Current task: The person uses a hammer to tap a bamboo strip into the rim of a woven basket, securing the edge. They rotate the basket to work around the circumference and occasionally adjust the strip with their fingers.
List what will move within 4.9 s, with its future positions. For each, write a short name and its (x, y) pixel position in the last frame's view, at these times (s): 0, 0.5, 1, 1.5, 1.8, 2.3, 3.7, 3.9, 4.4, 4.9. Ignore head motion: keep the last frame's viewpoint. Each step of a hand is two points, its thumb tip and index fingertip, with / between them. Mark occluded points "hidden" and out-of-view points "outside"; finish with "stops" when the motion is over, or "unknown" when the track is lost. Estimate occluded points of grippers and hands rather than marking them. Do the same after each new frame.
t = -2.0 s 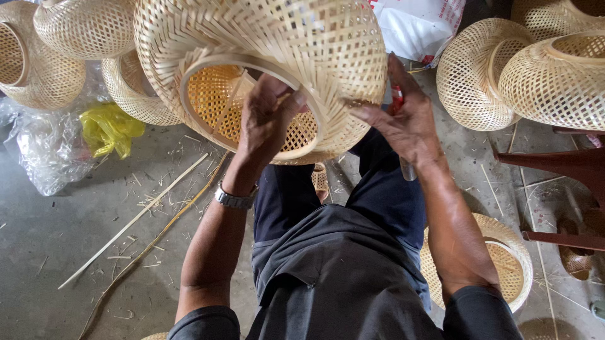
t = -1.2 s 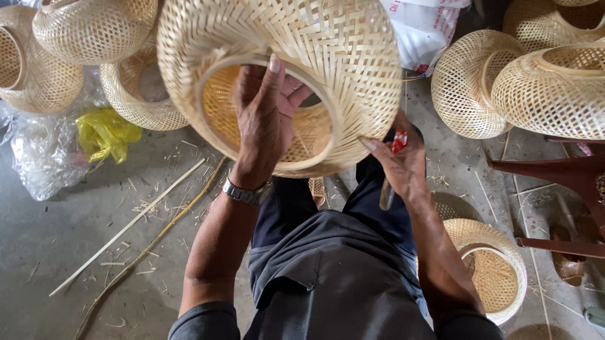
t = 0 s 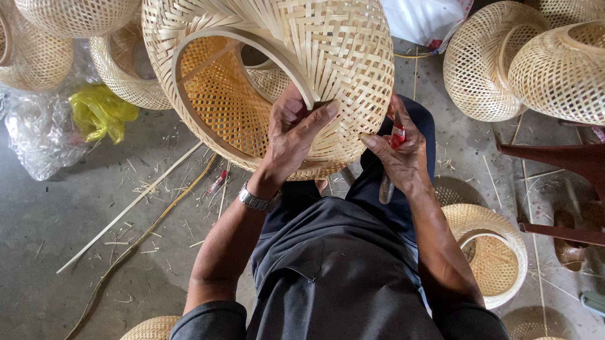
round woven bamboo basket: (268, 74) (256, 72) (256, 73) (248, 71) (245, 71) (244, 70) (247, 68) (243, 68) (248, 68) (274, 71)
wood-handled knife tool with red wrap: (394, 151) (386, 180) (394, 162) (408, 134) (417, 129) (432, 134) (408, 136) (415, 138) (400, 122) (415, 100)
left hand: (333, 108)/(332, 82) (331, 107)/(330, 81) (330, 110)/(329, 85) (330, 112)/(329, 89) (331, 112)/(328, 87) (330, 113)/(330, 88) (327, 110)/(326, 84) (329, 109)/(326, 83) (331, 112)/(328, 85) (264, 78)/(277, 62)
right hand: (363, 137)/(389, 89) (393, 150)/(380, 141) (390, 138)/(388, 116) (368, 129)/(385, 102) (362, 124)/(381, 91) (369, 128)/(383, 89) (358, 129)/(375, 76) (359, 131)/(378, 71) (368, 119)/(392, 72) (364, 115)/(398, 43)

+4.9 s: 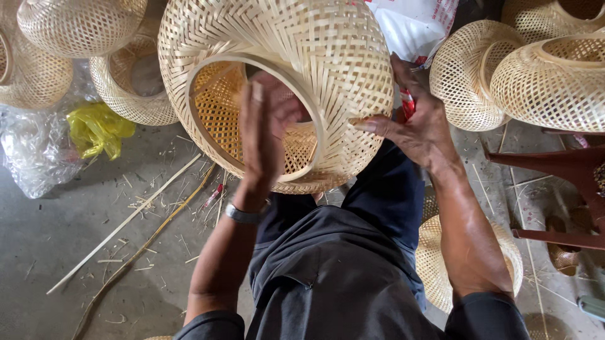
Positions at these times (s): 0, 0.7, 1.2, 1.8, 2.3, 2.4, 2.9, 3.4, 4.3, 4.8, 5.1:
round woven bamboo basket: (275, 87) (255, 61) (259, 53) (282, 69) (279, 72) (283, 74) (278, 82) (275, 87) (267, 87) (260, 84) (255, 82)
wood-handled knife tool with red wrap: (409, 111) (403, 142) (415, 113) (413, 121) (408, 138) (404, 139) (404, 158) (403, 145) (378, 161) (376, 188) (369, 194)
left hand: (266, 93)/(277, 78) (303, 79)/(301, 54) (328, 114)/(329, 98) (334, 128)/(337, 108) (290, 81)/(294, 76) (295, 77)/(300, 75) (338, 120)/(309, 72) (341, 130)/(329, 112) (324, 139)/(312, 117) stops
right hand: (362, 127)/(391, 59) (366, 129)/(400, 84) (379, 100)/(409, 55) (371, 115)/(404, 57) (375, 126)/(406, 76) (369, 129)/(400, 78) (386, 139)/(400, 102) (393, 141)/(391, 113) (372, 155)/(383, 111) (345, 189)/(348, 149) (340, 190)/(347, 139)

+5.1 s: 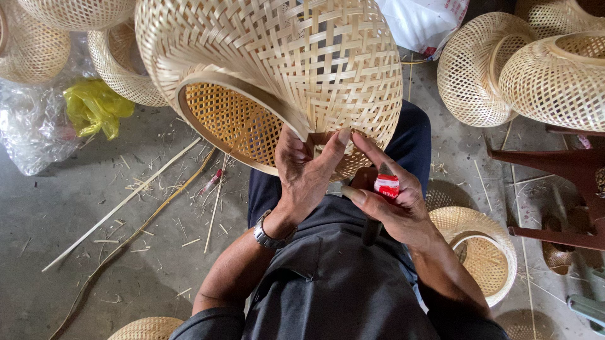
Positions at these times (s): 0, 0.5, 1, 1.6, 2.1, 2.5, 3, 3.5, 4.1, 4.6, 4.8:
round woven bamboo basket: (269, 74) (263, 73) (256, 71) (255, 70) (245, 70) (244, 71) (255, 73) (262, 79) (260, 79) (253, 75) (252, 73)
wood-handled knife tool with red wrap: (382, 198) (374, 195) (362, 201) (361, 213) (353, 201) (358, 198) (392, 171) (414, 132) (406, 117) (394, 115) (403, 119)
left hand: (342, 137)/(327, 113) (343, 138)/(329, 117) (342, 137)/(331, 130) (336, 141)/(324, 128) (331, 142)/(320, 133) (327, 146)/(321, 138) (332, 132)/(313, 104) (337, 128)/(318, 98) (340, 130)/(325, 104) (345, 134)/(335, 117) (342, 132)/(330, 111)
right hand: (352, 192)/(362, 139) (343, 199)/(356, 138) (340, 201)/(359, 132) (334, 204)/(353, 142) (334, 197)/(353, 128) (333, 196)/(349, 129) (374, 162)/(383, 123) (364, 126)/(380, 112) (357, 121)/(378, 119) (359, 125)/(378, 110) (361, 122)/(378, 113)

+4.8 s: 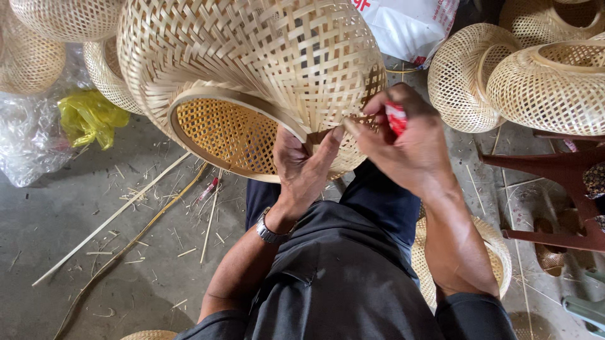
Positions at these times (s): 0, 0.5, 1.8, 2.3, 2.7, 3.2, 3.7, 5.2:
round woven bamboo basket: (251, 77) (258, 77) (292, 81) (274, 70) (270, 73) (273, 88) (282, 103) (265, 76)
wood-handled knife tool with red wrap: (397, 120) (405, 115) (435, 116) (388, 161) (381, 162) (416, 137) (407, 141) (402, 103)
left hand: (339, 133)/(327, 113) (336, 130)/(320, 108) (297, 90)/(287, 67) (297, 97)/(281, 71) (291, 96)/(275, 71) (288, 98)/(279, 73) (288, 101)/(286, 63) (305, 122)/(309, 94)
right hand: (356, 123)/(373, 114) (360, 118)/(392, 66) (385, 122)/(423, 55) (357, 154)/(376, 103) (351, 157)/(366, 107) (362, 129)/(374, 96) (359, 167)/(354, 130) (363, 107)/(390, 37)

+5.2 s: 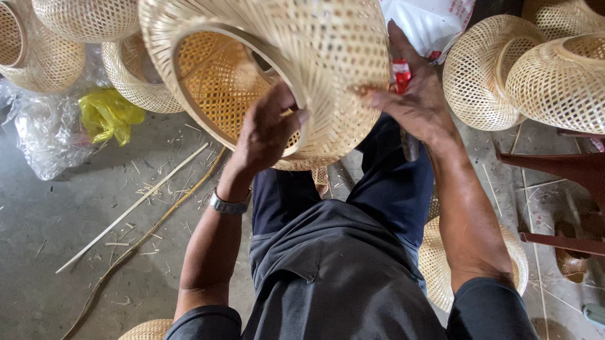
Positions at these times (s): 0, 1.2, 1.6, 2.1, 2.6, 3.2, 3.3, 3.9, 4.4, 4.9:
round woven bamboo basket: (266, 68) (287, 74) (286, 76) (295, 77) (303, 79) (285, 50) (290, 57) (289, 64) (276, 47) (375, 36)
wood-handled knife tool with red wrap: (404, 96) (418, 97) (416, 99) (427, 88) (440, 108) (430, 113) (423, 123) (405, 153) (396, 178) (374, 196)
left hand: (305, 115)/(309, 86) (290, 75)/(298, 62) (290, 85)/(297, 64) (307, 103)/(312, 86) (234, 78)/(262, 86) (309, 87)/(307, 75) (319, 97)/(318, 85) (339, 112)/(339, 104) (336, 101)/(332, 85) (286, 105)/(308, 112)
right hand: (363, 99)/(393, 29) (360, 113)/(407, 47) (356, 108)/(396, 53) (361, 98)/(401, 44) (380, 117)/(416, 56) (382, 113)/(437, 54) (372, 116)/(421, 53) (369, 139)/(401, 93) (391, 160)/(385, 150) (399, 119)/(376, 114)

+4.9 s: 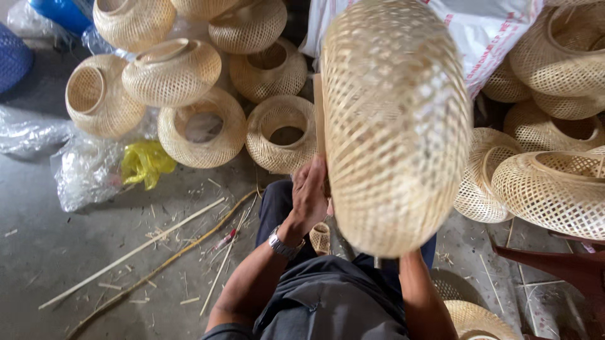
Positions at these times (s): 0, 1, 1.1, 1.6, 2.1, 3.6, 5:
round woven bamboo basket: (392, 125) (369, 121) (364, 122) (360, 132) (367, 142) (346, 152) (264, 100)
wood-handled knife tool with red wrap: (380, 259) (461, 194) (458, 190) (459, 173) (460, 188) hidden (417, 209)
left hand: (318, 164)/(334, 172) (256, 133)/(277, 120) (254, 135)/(274, 120) (262, 132)/(282, 123) (269, 128)/(283, 120) (254, 159)/(276, 146) (289, 114)/(277, 93)
right hand: (407, 192)/(388, 185) (459, 180)/(456, 169) (451, 176)/(452, 166) (453, 148)/(446, 159) (468, 146)/(458, 165) (432, 165)/(410, 153) (398, 202)/(406, 199)

